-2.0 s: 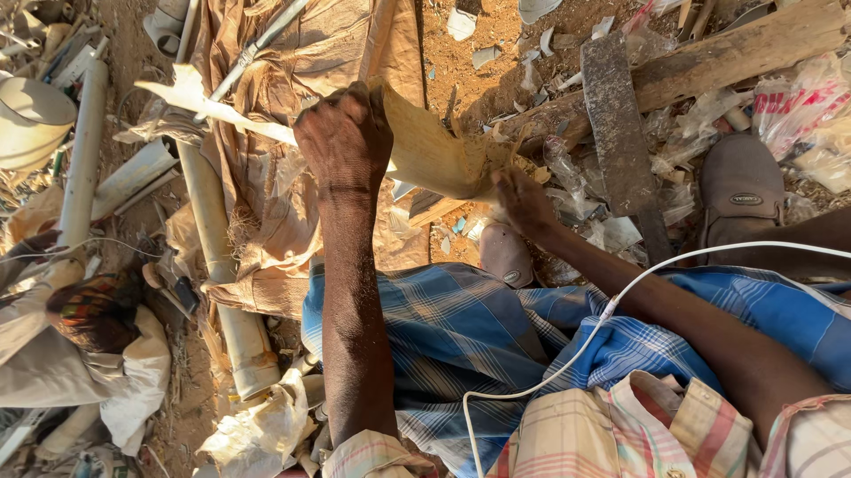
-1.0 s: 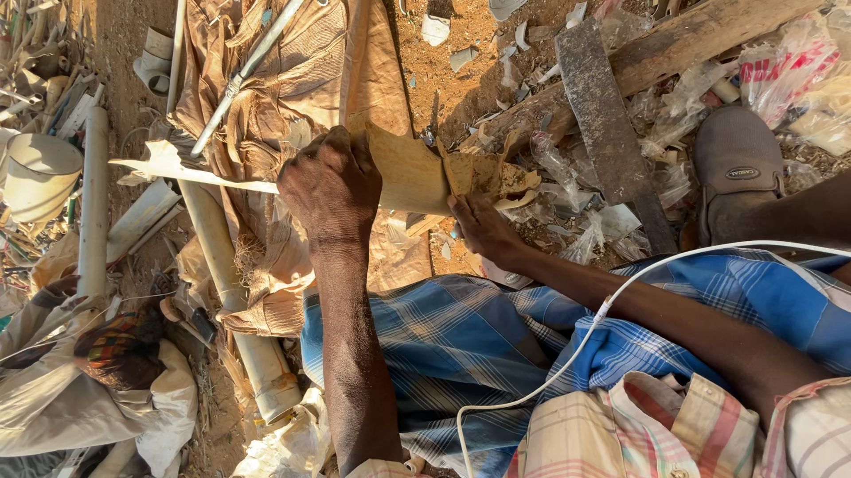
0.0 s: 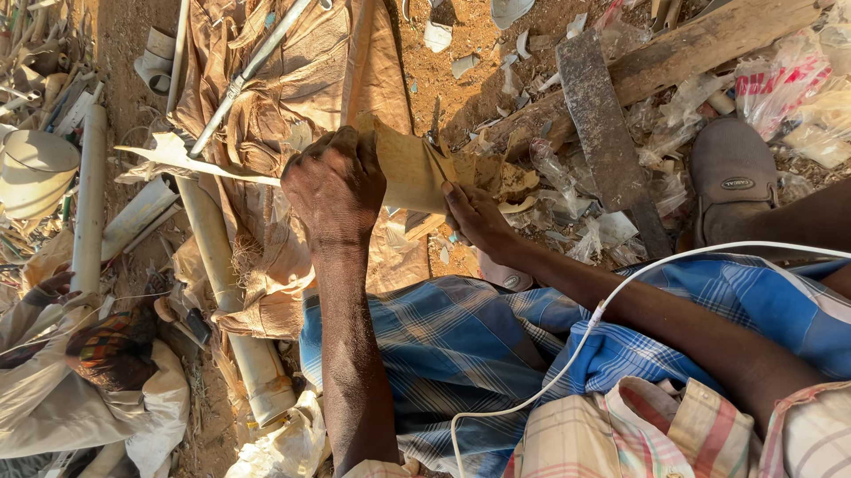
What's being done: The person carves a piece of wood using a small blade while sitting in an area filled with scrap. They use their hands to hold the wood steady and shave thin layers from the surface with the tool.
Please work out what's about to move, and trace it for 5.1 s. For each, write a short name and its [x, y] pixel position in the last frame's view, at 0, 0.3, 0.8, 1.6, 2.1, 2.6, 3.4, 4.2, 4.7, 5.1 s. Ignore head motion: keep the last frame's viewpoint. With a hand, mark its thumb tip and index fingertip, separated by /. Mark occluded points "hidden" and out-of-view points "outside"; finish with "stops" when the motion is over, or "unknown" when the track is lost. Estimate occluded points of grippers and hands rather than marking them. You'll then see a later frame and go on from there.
small knife: [439, 169] [415, 179] [450, 173] [415, 173] [407, 168] hidden hidden [419, 157] [434, 164] [431, 166]
left hand: [369, 130]/[355, 154] [369, 130]/[355, 152] [373, 126]/[354, 160] [373, 119]/[356, 163] [375, 120]/[364, 156] [380, 120]/[367, 152] [382, 120]/[369, 149] [388, 121]/[369, 162] [378, 123]/[360, 148] [372, 132]/[358, 157]
right hand: [444, 188]/[453, 214] [435, 198]/[445, 219] [453, 191]/[456, 217] [424, 193]/[436, 214] [421, 184]/[431, 209] [420, 185]/[426, 208] [423, 174]/[430, 199] [433, 173]/[438, 197] [436, 186]/[443, 208] [436, 187]/[445, 211]

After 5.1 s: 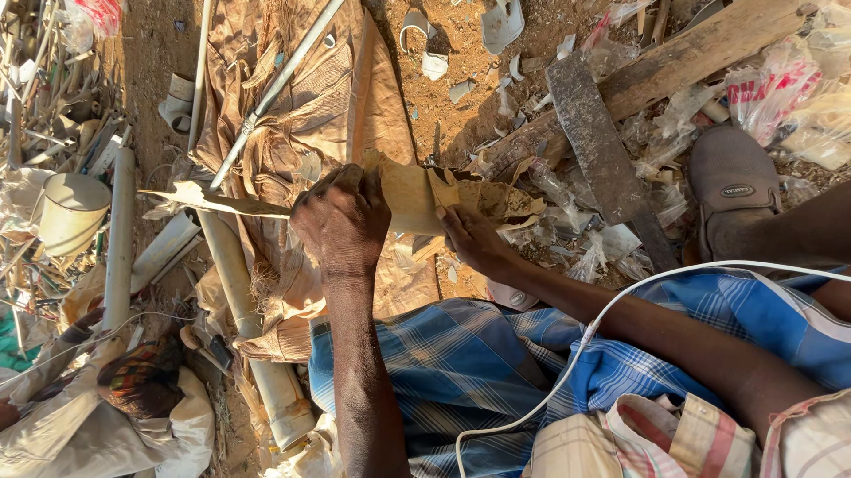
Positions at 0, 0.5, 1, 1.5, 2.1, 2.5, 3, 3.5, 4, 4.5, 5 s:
broken yellowish pipe piece with jagged tip: [403, 198] [400, 191] [401, 198] [399, 198] [392, 199] [394, 206] [390, 204] [392, 201] [389, 208] stops
small knife: [432, 191] [444, 189] [464, 205] [479, 203] [496, 197] [472, 201] [468, 201] [463, 197] [473, 196] [497, 185] [462, 197]
left hand: [373, 164]/[361, 188] [369, 161]/[356, 184] [368, 159]/[356, 185] [364, 159]/[353, 180] [362, 161]/[348, 182] [362, 164]/[348, 182] [357, 162]/[344, 183] [358, 161]/[345, 183] [355, 164]/[341, 185] [352, 167]/[338, 188] [349, 165]/[334, 188]
right hand: [438, 212]/[448, 234] [455, 214]/[462, 234] [473, 226]/[483, 229] [478, 232]/[484, 222] [493, 214]/[505, 213] [478, 218]/[486, 215] [464, 221]/[477, 238] [467, 219]/[477, 227] [472, 215]/[485, 218] [481, 204]/[496, 213] [462, 218]/[473, 224]

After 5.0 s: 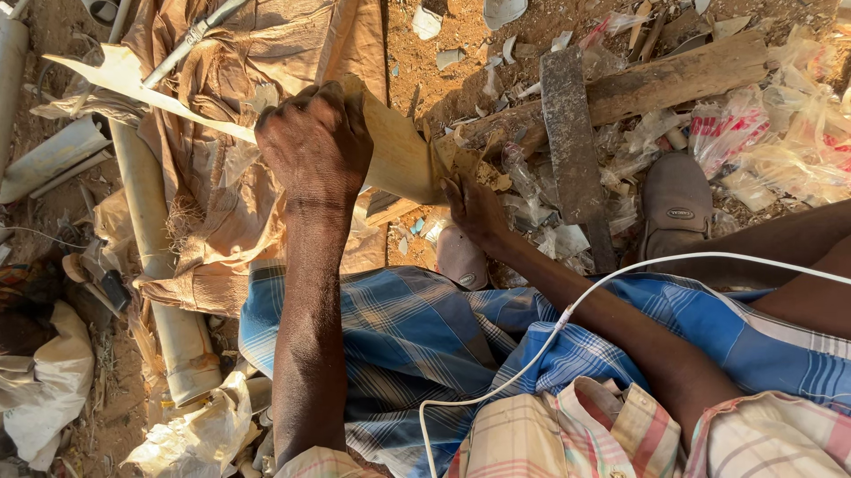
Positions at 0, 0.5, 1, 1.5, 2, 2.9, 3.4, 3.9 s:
small knife: [449, 165] [471, 165] [447, 166] [441, 166] [468, 154] [487, 158] [473, 183] [512, 168]
right hand: [446, 185]/[454, 195] [453, 187]/[465, 194] [451, 184]/[457, 195] [442, 185]/[450, 194] [465, 168]/[470, 179] [486, 169]/[496, 182] [459, 201]/[465, 213] [518, 184]/[513, 199]

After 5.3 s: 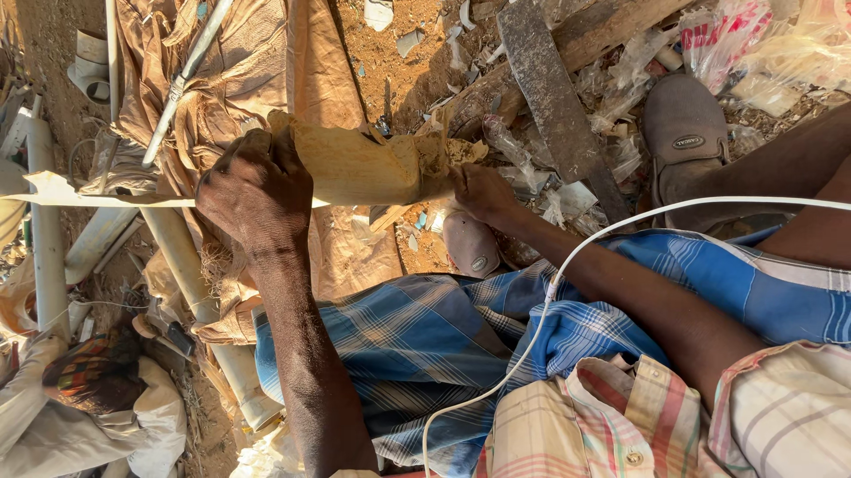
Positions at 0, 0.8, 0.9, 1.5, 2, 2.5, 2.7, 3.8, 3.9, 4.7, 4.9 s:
small knife: [445, 155] [459, 154] [462, 155] [445, 165] [444, 147] [437, 136] [439, 137] [440, 148] [441, 148] [441, 142] [438, 153]
right hand: [448, 171]/[461, 189] [461, 169]/[483, 170] [462, 166]/[485, 169] [450, 176]/[470, 176] [453, 162]/[467, 169] [456, 146]/[472, 169] [457, 147]/[471, 171] [457, 150]/[465, 176] [457, 151]/[466, 176] [459, 147]/[470, 174] [457, 155]/[465, 180]

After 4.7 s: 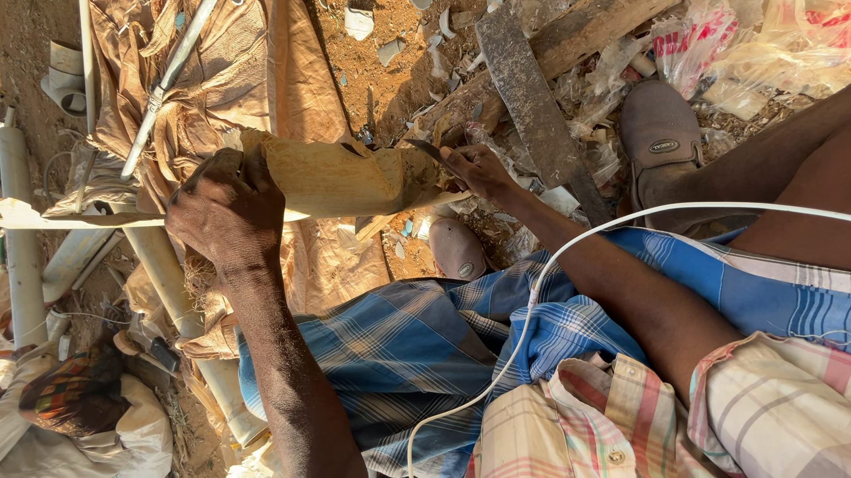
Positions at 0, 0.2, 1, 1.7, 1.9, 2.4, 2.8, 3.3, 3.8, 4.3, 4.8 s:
broken yellowish pipe piece with jagged tip: [312, 179] [311, 179] [305, 182] [330, 167] [332, 161] [334, 161] [327, 160] [316, 165] [318, 178] [321, 189] [321, 187]
small knife: [425, 149] [423, 159] [436, 174] [442, 138] [443, 151] [444, 146] [439, 149] [439, 158] [438, 173] stops
left hand: [257, 141]/[245, 173] [257, 142]/[245, 173] [248, 147]/[229, 168] [269, 119]/[265, 158] [289, 140]/[265, 157] [295, 144]/[249, 127] [296, 136]/[255, 124] [286, 140]/[235, 116] unknown
right hand: [443, 153]/[455, 179] [441, 161]/[451, 185] [455, 177]/[472, 197] [460, 152]/[465, 171] [455, 173]/[462, 177] [441, 184]/[452, 175] [442, 179]/[450, 170] [444, 182]/[452, 172] [442, 180]/[453, 173] [455, 168]/[465, 163] [450, 171]/[455, 164]

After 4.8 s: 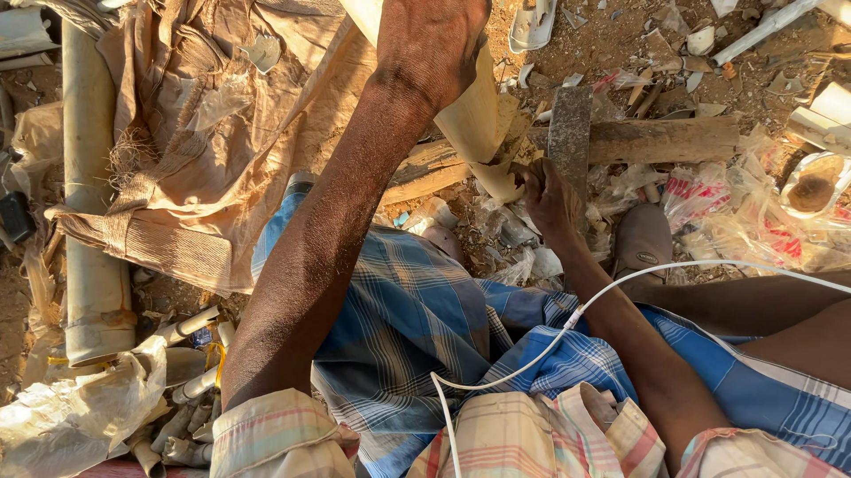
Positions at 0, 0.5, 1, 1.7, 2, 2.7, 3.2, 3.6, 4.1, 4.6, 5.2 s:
broken yellowish pipe piece with jagged tip: [465, 104] [468, 101] [474, 99] [476, 95] [477, 93] [481, 80] stops
small knife: [520, 169] [532, 143] [524, 146] [516, 150] [514, 154] [524, 142] [530, 141] [519, 147] [522, 146] stops
left hand: [471, 34]/outside [480, 31]/[459, 2] [479, 35]/outside [477, 36]/outside [477, 35]/outside [480, 45]/outside [487, 43]/outside [480, 46]/outside stops
right hand: [527, 176]/[533, 172] [533, 168]/[531, 174] [530, 170]/[526, 186] [526, 172]/[524, 187] [524, 175]/[518, 186] [534, 163]/[528, 183] [536, 160]/[526, 181] [531, 166]/[524, 190] [531, 166]/[526, 189] stops

